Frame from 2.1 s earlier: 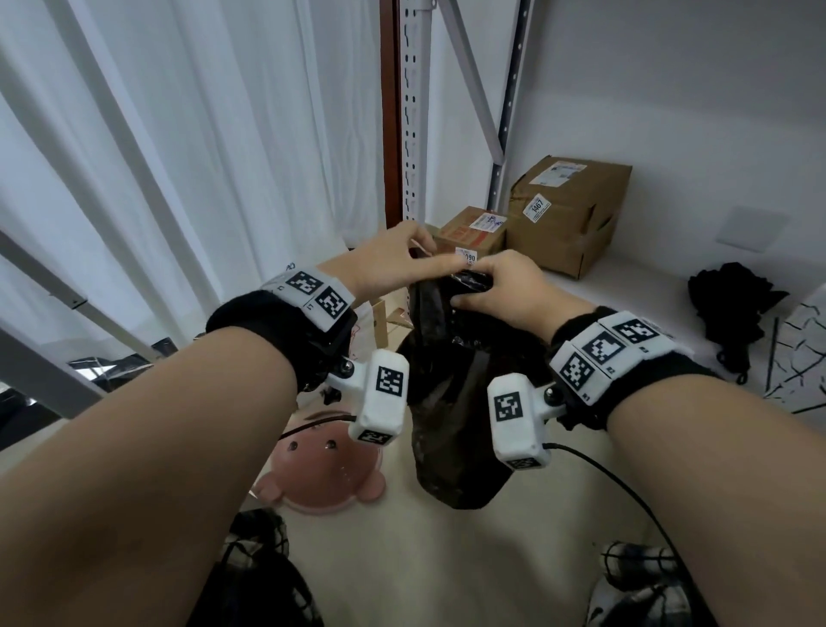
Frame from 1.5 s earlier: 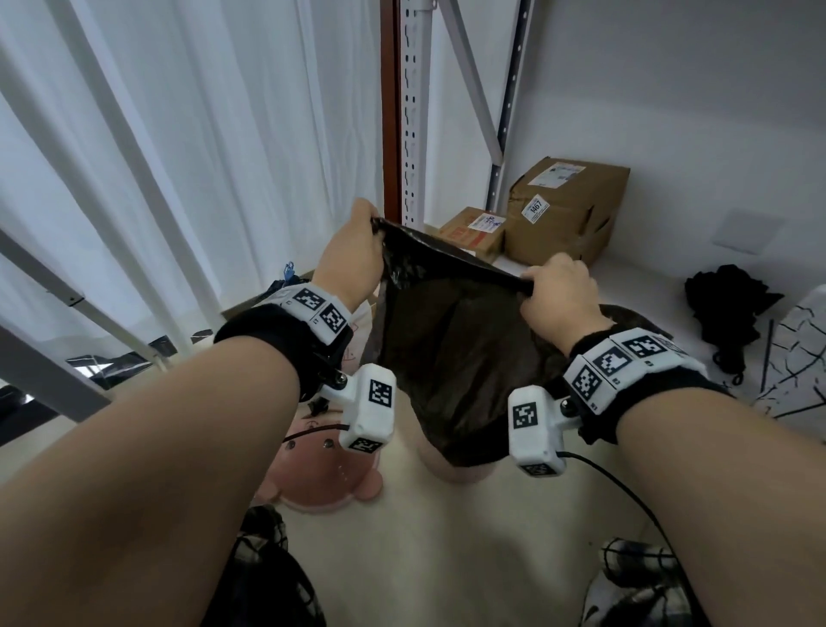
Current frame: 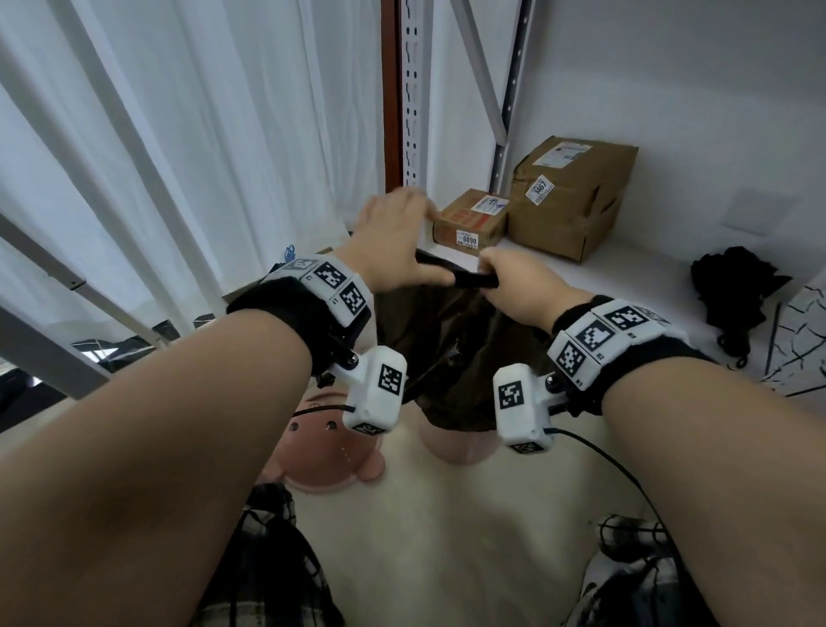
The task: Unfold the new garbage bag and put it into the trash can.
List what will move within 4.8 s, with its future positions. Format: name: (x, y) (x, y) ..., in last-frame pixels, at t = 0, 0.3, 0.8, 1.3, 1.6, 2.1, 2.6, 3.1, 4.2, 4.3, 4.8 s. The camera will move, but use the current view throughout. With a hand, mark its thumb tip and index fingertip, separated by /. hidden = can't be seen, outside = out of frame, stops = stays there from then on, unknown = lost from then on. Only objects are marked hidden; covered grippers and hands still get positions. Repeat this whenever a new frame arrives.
black garbage bag: (454, 343) (458, 338) (462, 337) (463, 319) (482, 302) (477, 324) (459, 294) (463, 308) (479, 277) (474, 280) (474, 268)
left hand: (451, 275)/(433, 217) (409, 262)/(422, 256) (463, 258)/(439, 248) (449, 264)/(440, 236) (448, 265)/(433, 267) (461, 260)/(462, 234) (444, 263)/(437, 249) (442, 277)/(430, 271) (455, 271)/(429, 261) (464, 277)/(443, 256) (411, 273)/(409, 275)
right hand: (482, 285)/(481, 283) (487, 282)/(474, 265) (446, 264)/(456, 255) (488, 271)/(491, 254) (541, 264)/(521, 263) (467, 293)/(464, 283) (464, 260)/(485, 269) (477, 290)/(488, 284) (484, 308)/(506, 286) (468, 315)/(477, 245) (505, 281)/(519, 291)

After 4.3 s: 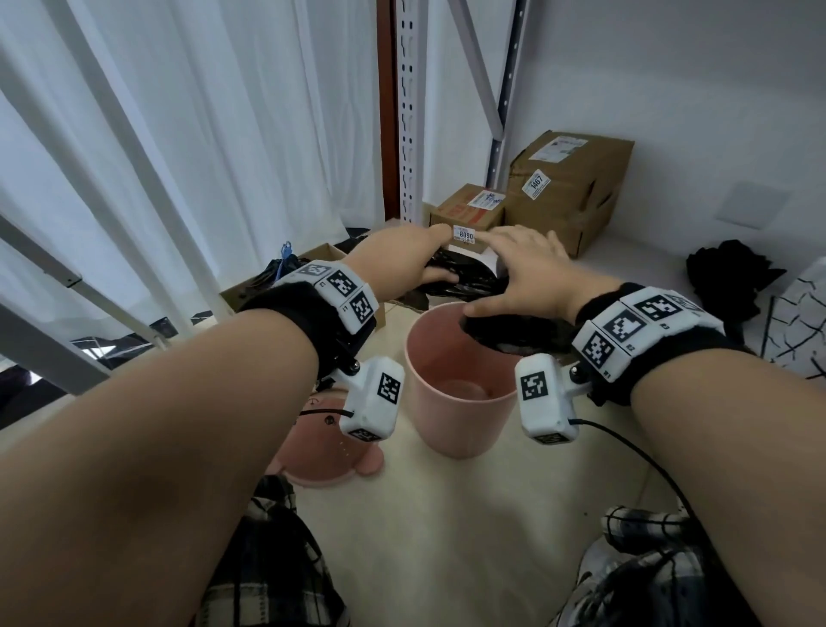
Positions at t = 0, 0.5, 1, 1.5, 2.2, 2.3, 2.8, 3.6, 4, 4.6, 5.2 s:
black garbage bag: (470, 274) (469, 262) (511, 264) (510, 260) (493, 276) (487, 276) (457, 337) (459, 331) (458, 310) (460, 335) (464, 356)
left hand: (459, 272)/(438, 251) (407, 268)/(405, 270) (471, 295)/(449, 216) (472, 246)/(482, 248) (446, 233)/(450, 237) (442, 244)/(440, 250) (432, 314)/(416, 313) (469, 299)/(459, 300) (423, 259)/(423, 254) (438, 315)/(450, 280) (435, 310)/(429, 303)
right hand: (463, 310)/(473, 239) (501, 276)/(514, 285) (550, 269)/(559, 264) (531, 186)/(501, 229) (517, 247)/(530, 248) (505, 255)/(518, 252) (474, 298)/(501, 309) (460, 275)/(466, 287) (500, 280)/(476, 275) (467, 331)/(457, 308) (489, 337)/(484, 316)

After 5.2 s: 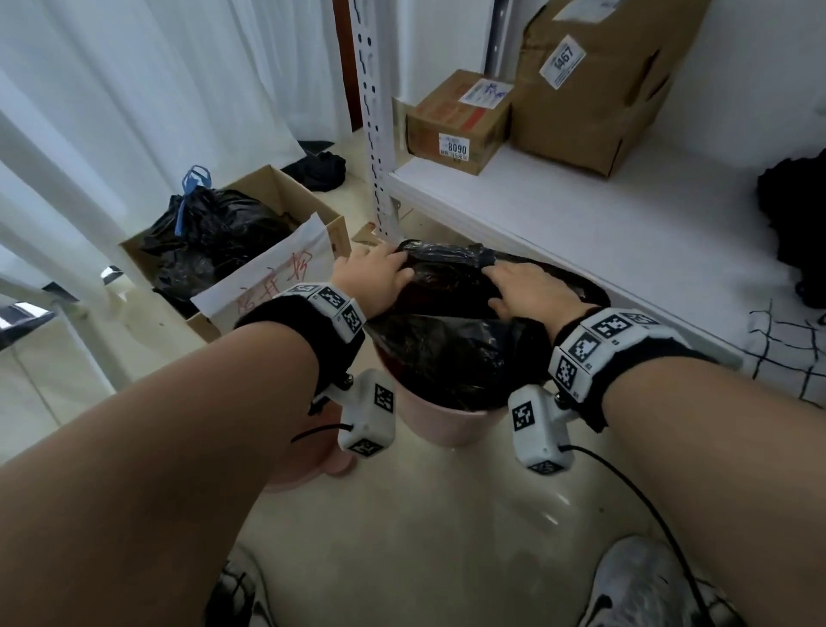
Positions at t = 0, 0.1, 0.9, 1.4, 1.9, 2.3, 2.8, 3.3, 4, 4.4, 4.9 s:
black garbage bag: (454, 330) (453, 329) (439, 348) (441, 344) (440, 356) (459, 330) (455, 313) (460, 322) (458, 335) (452, 335) (452, 363)
pink trash can: (449, 407) (449, 407) (449, 407) (449, 407) (449, 407) (449, 407) (449, 407) (449, 407) (449, 407) (443, 470) (451, 420)
left hand: (412, 267)/(404, 254) (408, 272)/(401, 256) (386, 274)/(397, 243) (362, 275)/(380, 249) (366, 290)/(345, 307) (418, 315)/(382, 320) (366, 332)/(361, 324) (396, 348)/(386, 322) (394, 353)/(370, 370) (397, 329)/(373, 361) (379, 319)/(383, 306)
right hand: (490, 303)/(483, 270) (501, 304)/(492, 265) (490, 296)/(486, 283) (515, 273)/(502, 265) (516, 323)/(537, 336) (543, 309)/(544, 308) (438, 373)/(421, 346) (417, 407)/(395, 378) (480, 442)/(472, 436) (436, 391)/(458, 364) (498, 383)/(496, 340)

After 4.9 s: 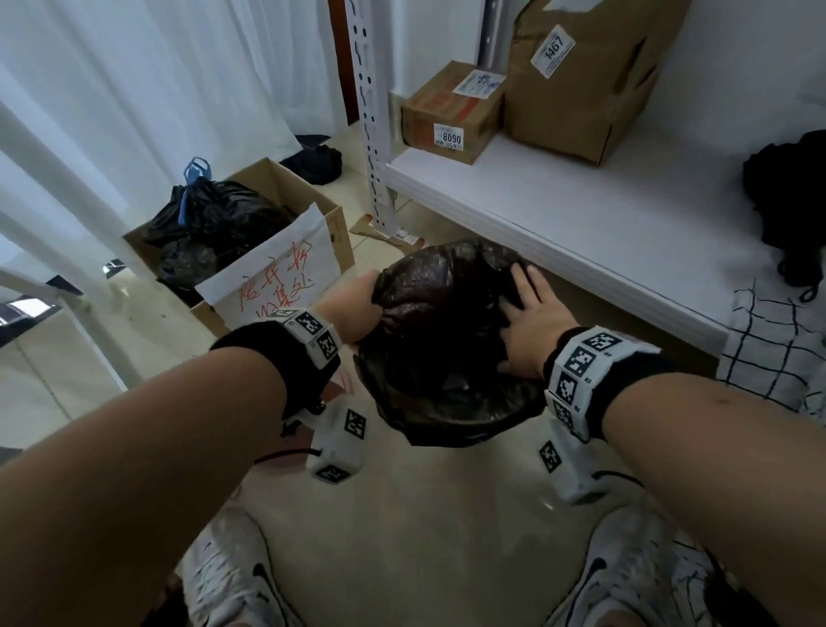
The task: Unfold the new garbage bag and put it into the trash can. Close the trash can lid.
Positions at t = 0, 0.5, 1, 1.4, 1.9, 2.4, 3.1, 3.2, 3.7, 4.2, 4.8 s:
black garbage bag: (449, 343) (435, 364) (414, 373) (414, 357) (436, 351) (422, 351) (422, 439) stops
pink bear-face lid: (294, 446) (294, 446) (294, 446) (294, 446) (294, 446) (294, 446) (247, 424) (255, 420) (152, 411) hidden (448, 138)
pink trash can: (449, 388) (442, 402) (431, 399) (427, 395) (441, 389) (425, 389) (421, 478) stops
left hand: (379, 303)/(382, 291) (398, 293)/(421, 269) (358, 295)/(377, 277) (354, 305)/(366, 289) (360, 303)/(361, 300) (361, 301)/(345, 320) (287, 385)/(278, 352) (295, 392)/(282, 364) (286, 372)/(264, 370) (158, 86)/(188, 107) (446, 130)/(441, 156)
right hand: (494, 362)/(491, 322) (456, 380)/(461, 338) (486, 281)/(484, 268) (507, 275)/(498, 266) (529, 298)/(525, 296) (480, 302)/(473, 281) (319, 294)/(312, 295) (328, 291)/(321, 291) (337, 265)/(338, 259) (383, 184)/(414, 131) (527, 221)/(514, 97)

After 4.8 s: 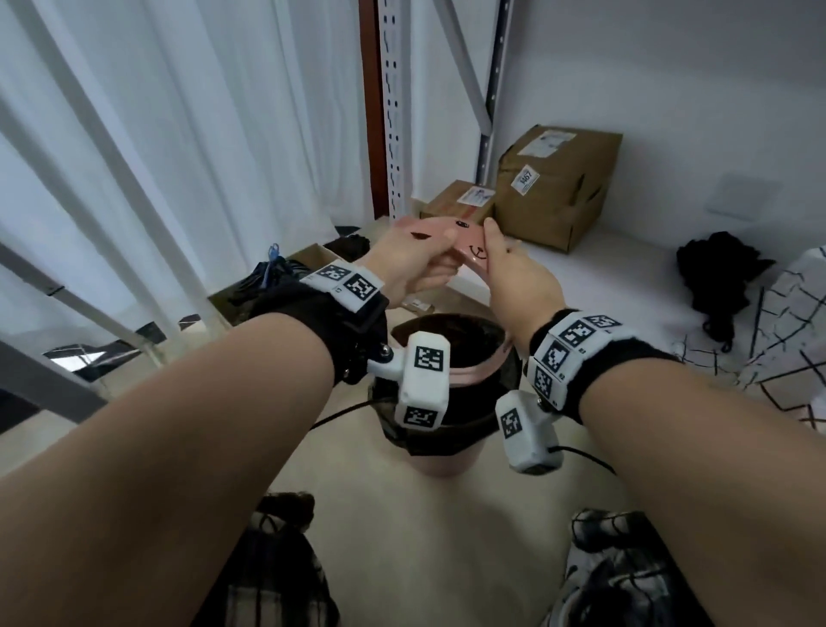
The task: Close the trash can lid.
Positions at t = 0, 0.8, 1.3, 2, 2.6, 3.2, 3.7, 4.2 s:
pink bear-face lid: (452, 248) (437, 314) (433, 314) (437, 311) (445, 313) (438, 303) (437, 319) (429, 362)
left hand: (452, 235)/(449, 247) (406, 323)/(416, 297) (397, 330)/(411, 295) (403, 328)/(415, 294) (411, 396)/(386, 354) (396, 368)/(382, 362) (399, 310)/(396, 300) (399, 345)/(386, 352)
right hand: (500, 283)/(489, 218) (468, 337)/(447, 293) (459, 336)/(440, 291) (461, 334)/(448, 290) (448, 406)/(470, 382) (435, 382)/(445, 374) (435, 358)/(443, 318) (439, 364)/(463, 314)

